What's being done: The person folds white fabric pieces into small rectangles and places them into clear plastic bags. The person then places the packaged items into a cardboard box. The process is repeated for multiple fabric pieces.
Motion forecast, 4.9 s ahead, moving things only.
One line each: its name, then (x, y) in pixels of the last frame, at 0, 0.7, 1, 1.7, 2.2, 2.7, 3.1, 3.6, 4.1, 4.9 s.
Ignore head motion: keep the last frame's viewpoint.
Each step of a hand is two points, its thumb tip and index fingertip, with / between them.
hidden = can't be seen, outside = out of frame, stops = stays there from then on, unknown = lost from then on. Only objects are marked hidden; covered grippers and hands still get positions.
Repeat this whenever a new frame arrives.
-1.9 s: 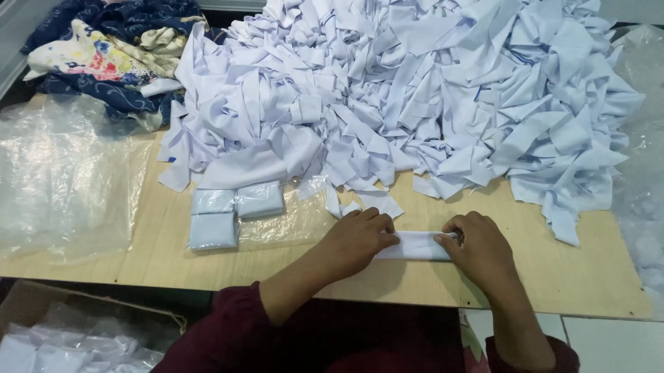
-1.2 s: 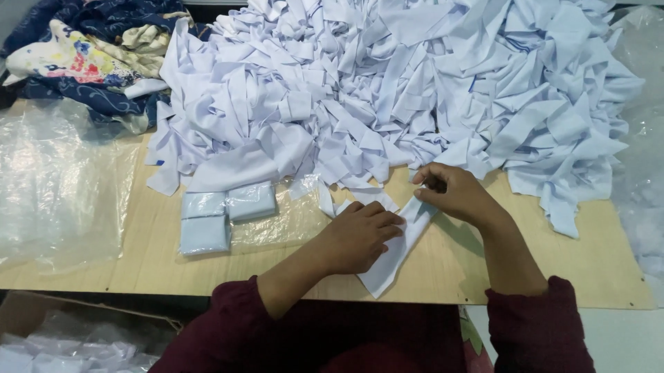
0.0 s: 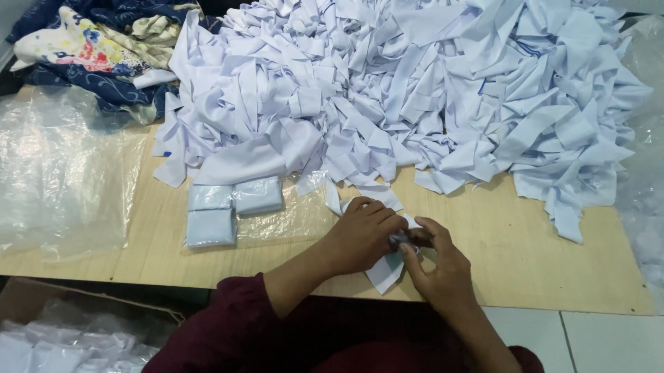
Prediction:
small folded white fabric piece: (394, 254) (396, 252) (409, 243) (390, 160) (338, 145) (343, 138) (346, 139) (352, 155) (353, 173) (345, 199)
left hand: (393, 243)/(400, 230) (383, 239)/(395, 244) (399, 248)/(390, 241) (372, 154)/(369, 158) (340, 141)/(337, 135) (348, 146)/(337, 137) (351, 145)/(348, 129) (356, 156)/(356, 136) (324, 202)/(314, 207) (316, 212)/(311, 219)
right hand: (405, 250)/(418, 220) (386, 284)/(383, 285) (428, 235)/(427, 234) (405, 159)/(407, 147) (363, 142)/(351, 138) (355, 145)/(361, 140) (363, 143)/(365, 132) (363, 160)/(358, 146) (364, 169)/(360, 160) (349, 194)/(348, 181)

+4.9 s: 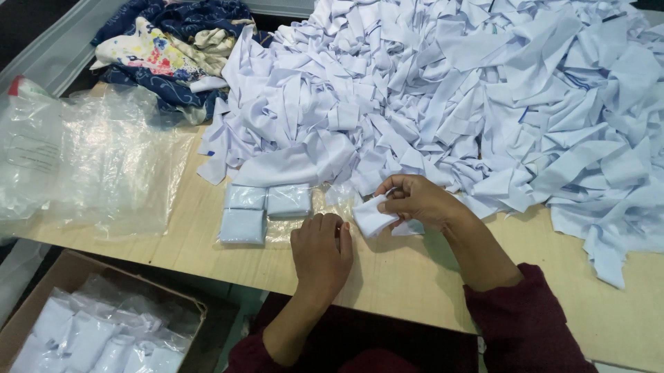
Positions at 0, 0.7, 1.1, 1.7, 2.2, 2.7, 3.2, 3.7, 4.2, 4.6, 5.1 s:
small folded white fabric piece: (375, 216) (335, 229) (329, 227) (331, 232) (342, 232) (352, 230) (348, 232) (334, 226) (329, 231) (320, 232) (298, 232)
clear plastic bag of folded fabric: (284, 214) (285, 217) (285, 217) (282, 217) (292, 218) (300, 218) (298, 218) (292, 218) (293, 218) (290, 218) (285, 216)
left hand: (346, 225)/(340, 231) (345, 263)/(342, 246) (353, 270)/(337, 239) (355, 269)/(330, 233) (358, 258)/(327, 217) (373, 273)/(350, 234) (371, 272)/(345, 232) (371, 272)/(346, 234) (372, 272)/(355, 239) (370, 271)/(350, 238) (367, 271)/(343, 234)
right hand: (379, 211)/(379, 198) (341, 224)/(346, 224) (341, 222)/(336, 222) (349, 222)/(327, 224) (352, 223)/(351, 233) (368, 225)/(355, 233) (362, 224)/(361, 231) (342, 218)/(342, 212) (361, 231)/(353, 234) (359, 233)/(354, 242) (346, 245)/(346, 238)

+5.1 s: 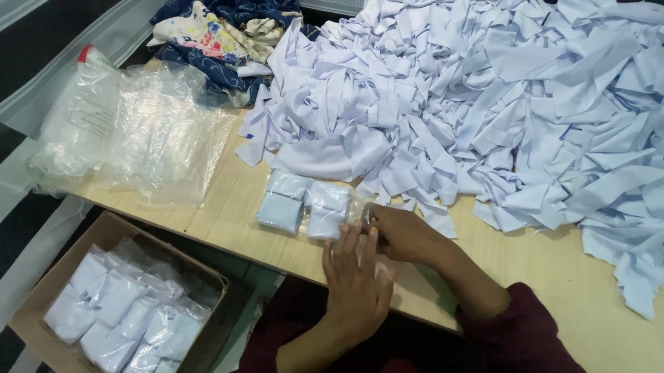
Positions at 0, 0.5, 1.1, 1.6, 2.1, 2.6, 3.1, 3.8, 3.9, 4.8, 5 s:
small folded white fabric piece: (326, 225) (335, 233) (453, 156) (452, 160) (450, 162) (445, 158) (442, 154) (451, 179) (449, 172) (446, 166) hidden
clear plastic bag of folded fabric: (314, 208) (333, 215) (433, 169) (434, 170) (434, 170) (429, 167) (426, 166) (431, 182) (430, 177) (428, 181) (422, 179)
left hand: (391, 271)/(373, 232) (333, 215)/(330, 191) (436, 146)/(420, 149) (436, 154)/(430, 143) (440, 152)/(431, 142) (430, 148)/(422, 139) (422, 142)/(415, 135) (430, 144)/(434, 146) (427, 137)/(434, 141) (414, 140)/(410, 150) (410, 138)/(405, 150)
right hand: (370, 244)/(370, 237) (381, 227)/(383, 226) (463, 141)/(456, 142) (463, 138)/(457, 136) (464, 141)/(460, 133) (460, 143)/(464, 126) (434, 161)/(440, 133) (493, 132)/(479, 120) (476, 136)/(455, 134) (447, 149)/(453, 136) (434, 151)/(445, 125)

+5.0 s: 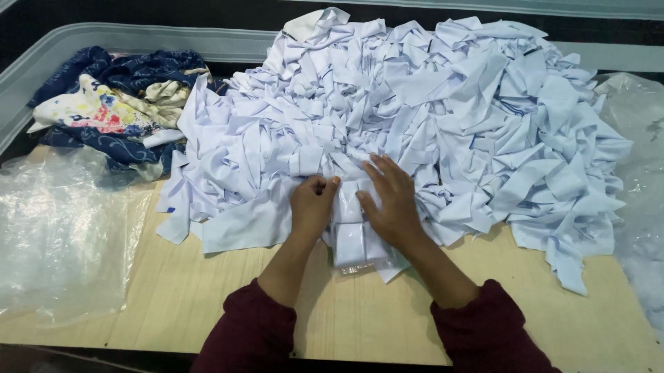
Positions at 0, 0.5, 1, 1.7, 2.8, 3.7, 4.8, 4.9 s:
clear plastic bag of folded fabric: (355, 222) (348, 234) (371, 230) (372, 230) outside outside hidden hidden
empty clear plastic bag: hidden hidden hidden hidden hidden outside (341, 265) (341, 259)
left hand: (337, 178)/(336, 189) (332, 182)/(335, 186) (351, 190)/(353, 184) (331, 259)/(322, 252) outside (1, 307)/outside (288, 203)/(289, 198) (280, 203)/(281, 197)
right hand: (360, 190)/(364, 163) (336, 215)/(337, 185) (385, 192)/(383, 189) (391, 189)/(390, 186) outside (97, 231)/(95, 231) (381, 224)/(375, 197) (370, 237)/(367, 198)

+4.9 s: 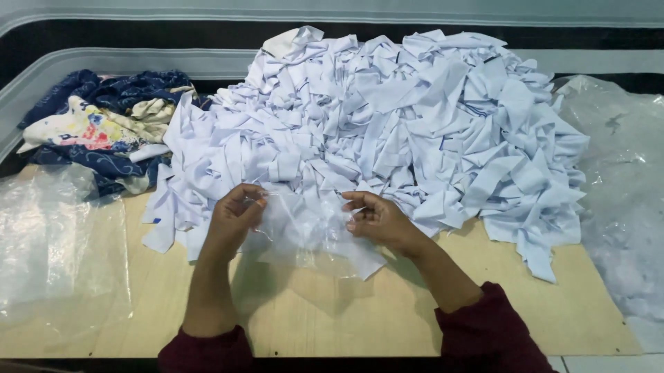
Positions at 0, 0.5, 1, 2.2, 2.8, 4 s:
empty clear plastic bag: (304, 232) (307, 220) (240, 258) stops
white fabric piece with black curved line: hidden hidden (388, 191) (428, 215) (394, 288) (372, 289)
left hand: (263, 203)/(264, 197) (261, 196)/(258, 189) (208, 166)/(195, 151) (401, 207)/(409, 171) (321, 264)/(318, 275) (344, 291)/(350, 279)
right hand: (348, 230)/(345, 195) (375, 190)/(367, 184) (382, 180)/(380, 178) (425, 183)/(425, 171) (457, 235)/(451, 205) (389, 295)/(387, 282)

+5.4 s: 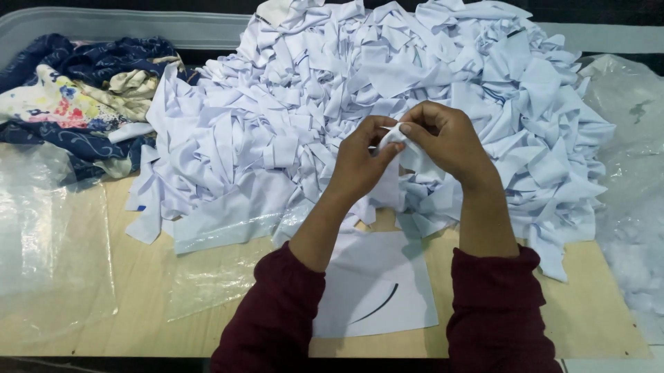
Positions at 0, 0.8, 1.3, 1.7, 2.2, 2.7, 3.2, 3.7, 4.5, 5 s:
white fabric piece with black curved line: (373, 285) (373, 285) (373, 285) (373, 285) (373, 285) (373, 285) (373, 285) (362, 288) (362, 307) (362, 307)
wide white fabric scrap: (411, 152) (317, 153) (308, 152) stops
long white fabric strip: hidden (385, 174) (397, 159) (382, 136) (376, 140) (378, 152) (421, 197) (395, 261) (351, 266) (370, 283)
left hand: (399, 144)/(394, 123) (287, 111)/(280, 93) (375, 153)/(381, 150) (371, 116)/(375, 108) (372, 123)/(379, 119) (393, 135)/(403, 132) (355, 211)/(358, 207) (314, 316)/(323, 280) (310, 254)/(308, 256) (293, 287)/(291, 294)
right hand: (403, 128)/(399, 126) (377, 206)/(379, 195) (425, 118)/(417, 108) (394, 151)/(395, 108) (397, 142)/(374, 150) (374, 157)/(384, 138) (410, 172)/(405, 176) (368, 252)/(372, 255) (362, 285)/(357, 271) (402, 267)/(407, 271)

